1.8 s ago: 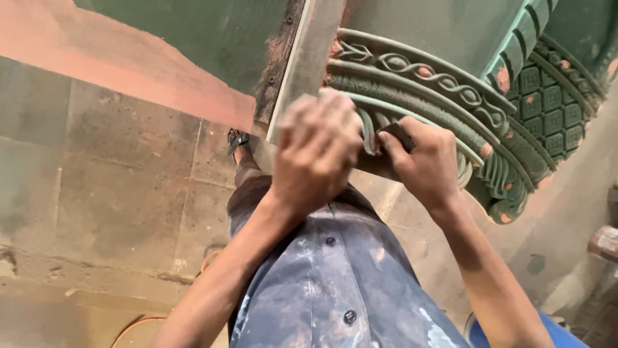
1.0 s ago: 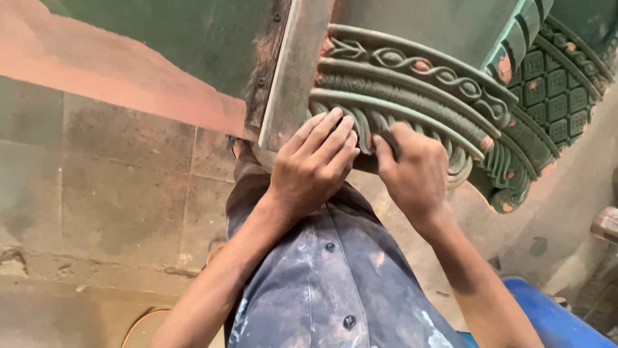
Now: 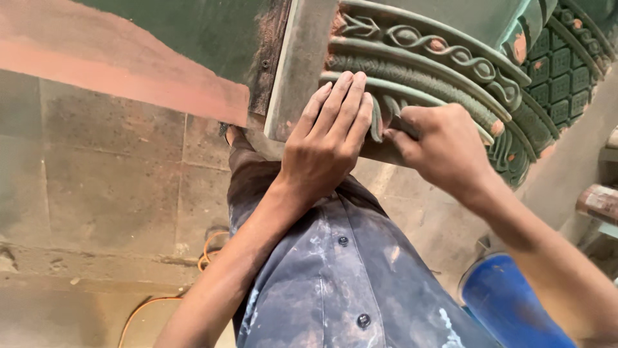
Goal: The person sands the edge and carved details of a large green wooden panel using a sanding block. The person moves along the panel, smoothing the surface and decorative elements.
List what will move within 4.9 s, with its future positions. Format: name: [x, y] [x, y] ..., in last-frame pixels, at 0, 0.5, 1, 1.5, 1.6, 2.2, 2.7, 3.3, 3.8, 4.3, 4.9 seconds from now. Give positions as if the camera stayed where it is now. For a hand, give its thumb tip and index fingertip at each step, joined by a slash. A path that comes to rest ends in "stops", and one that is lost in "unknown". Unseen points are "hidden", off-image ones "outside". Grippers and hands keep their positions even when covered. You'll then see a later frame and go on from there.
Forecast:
small dark folded sandpaper pad: [406, 127] [401, 112] [398, 103] [391, 124] [395, 106] [390, 118] [375, 127] [413, 115] [391, 126] [396, 103] [397, 89]
left hand: [358, 117]/[362, 90] [356, 117]/[360, 90] [349, 116]/[356, 90] [347, 115]/[354, 88] [346, 117]/[353, 89] [342, 117]/[350, 88] [341, 119]/[349, 87] [344, 118]/[351, 88] stops
right hand: [388, 122]/[402, 122] [390, 120]/[392, 116] [385, 120]/[393, 116] [379, 121]/[384, 117] [378, 120]/[387, 118] [373, 121]/[387, 126] [367, 122]/[373, 122] [394, 120]/[398, 124] [378, 120]/[386, 120] [383, 113]/[391, 113] [381, 103]/[395, 104]

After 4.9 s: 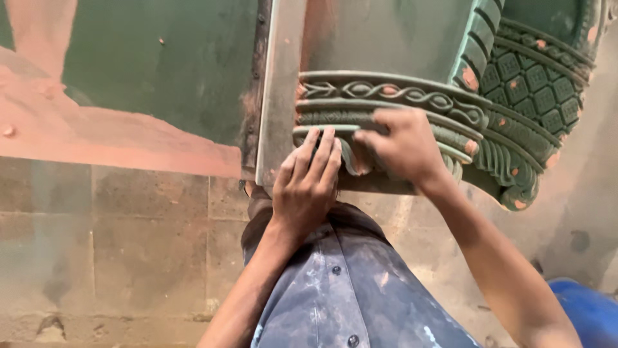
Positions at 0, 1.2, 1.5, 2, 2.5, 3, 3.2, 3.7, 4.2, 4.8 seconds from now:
small dark folded sandpaper pad: [375, 130] [378, 170] [380, 172] [367, 144] [374, 166] [369, 158] [363, 146] [367, 163] [348, 132] [360, 148]
left hand: [331, 164]/[334, 139] [331, 162]/[333, 141] [333, 162]/[335, 140] [332, 165]/[334, 140] [332, 162]/[334, 140] [331, 161]/[334, 139] [330, 161]/[332, 137] [328, 166]/[332, 140] [308, 164]/[309, 139] [311, 166]/[312, 139]
right hand: [362, 144]/[376, 143] [359, 161]/[370, 165] [356, 163]/[370, 163] [353, 153]/[370, 160] [353, 157]/[364, 159] [351, 159]/[368, 162] [350, 158]/[366, 166] [345, 159]/[367, 165] [335, 144]/[358, 146] [339, 145]/[355, 144]

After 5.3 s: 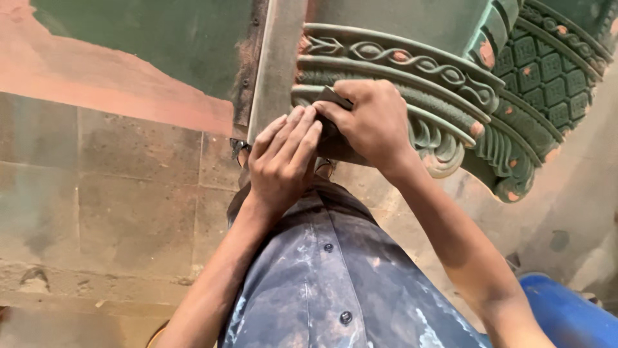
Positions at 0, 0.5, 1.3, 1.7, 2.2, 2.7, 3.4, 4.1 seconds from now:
small dark folded sandpaper pad: [334, 100] [352, 122] [400, 156] [345, 162] [339, 141] hidden hidden [328, 146]
left hand: [310, 139]/[316, 121] [278, 124]/[275, 102] [313, 153]/[304, 137] [343, 144]/[355, 115] [319, 160]/[338, 142] [300, 144]/[327, 136] [305, 145]/[336, 139] [310, 155]/[335, 145]
right hand: [322, 111]/[350, 115] [323, 115]/[347, 119] [383, 147]/[393, 156] [407, 148]/[392, 146] [429, 124]/[422, 125] [416, 121]/[414, 127] [409, 121]/[410, 130] [405, 123]/[407, 126]

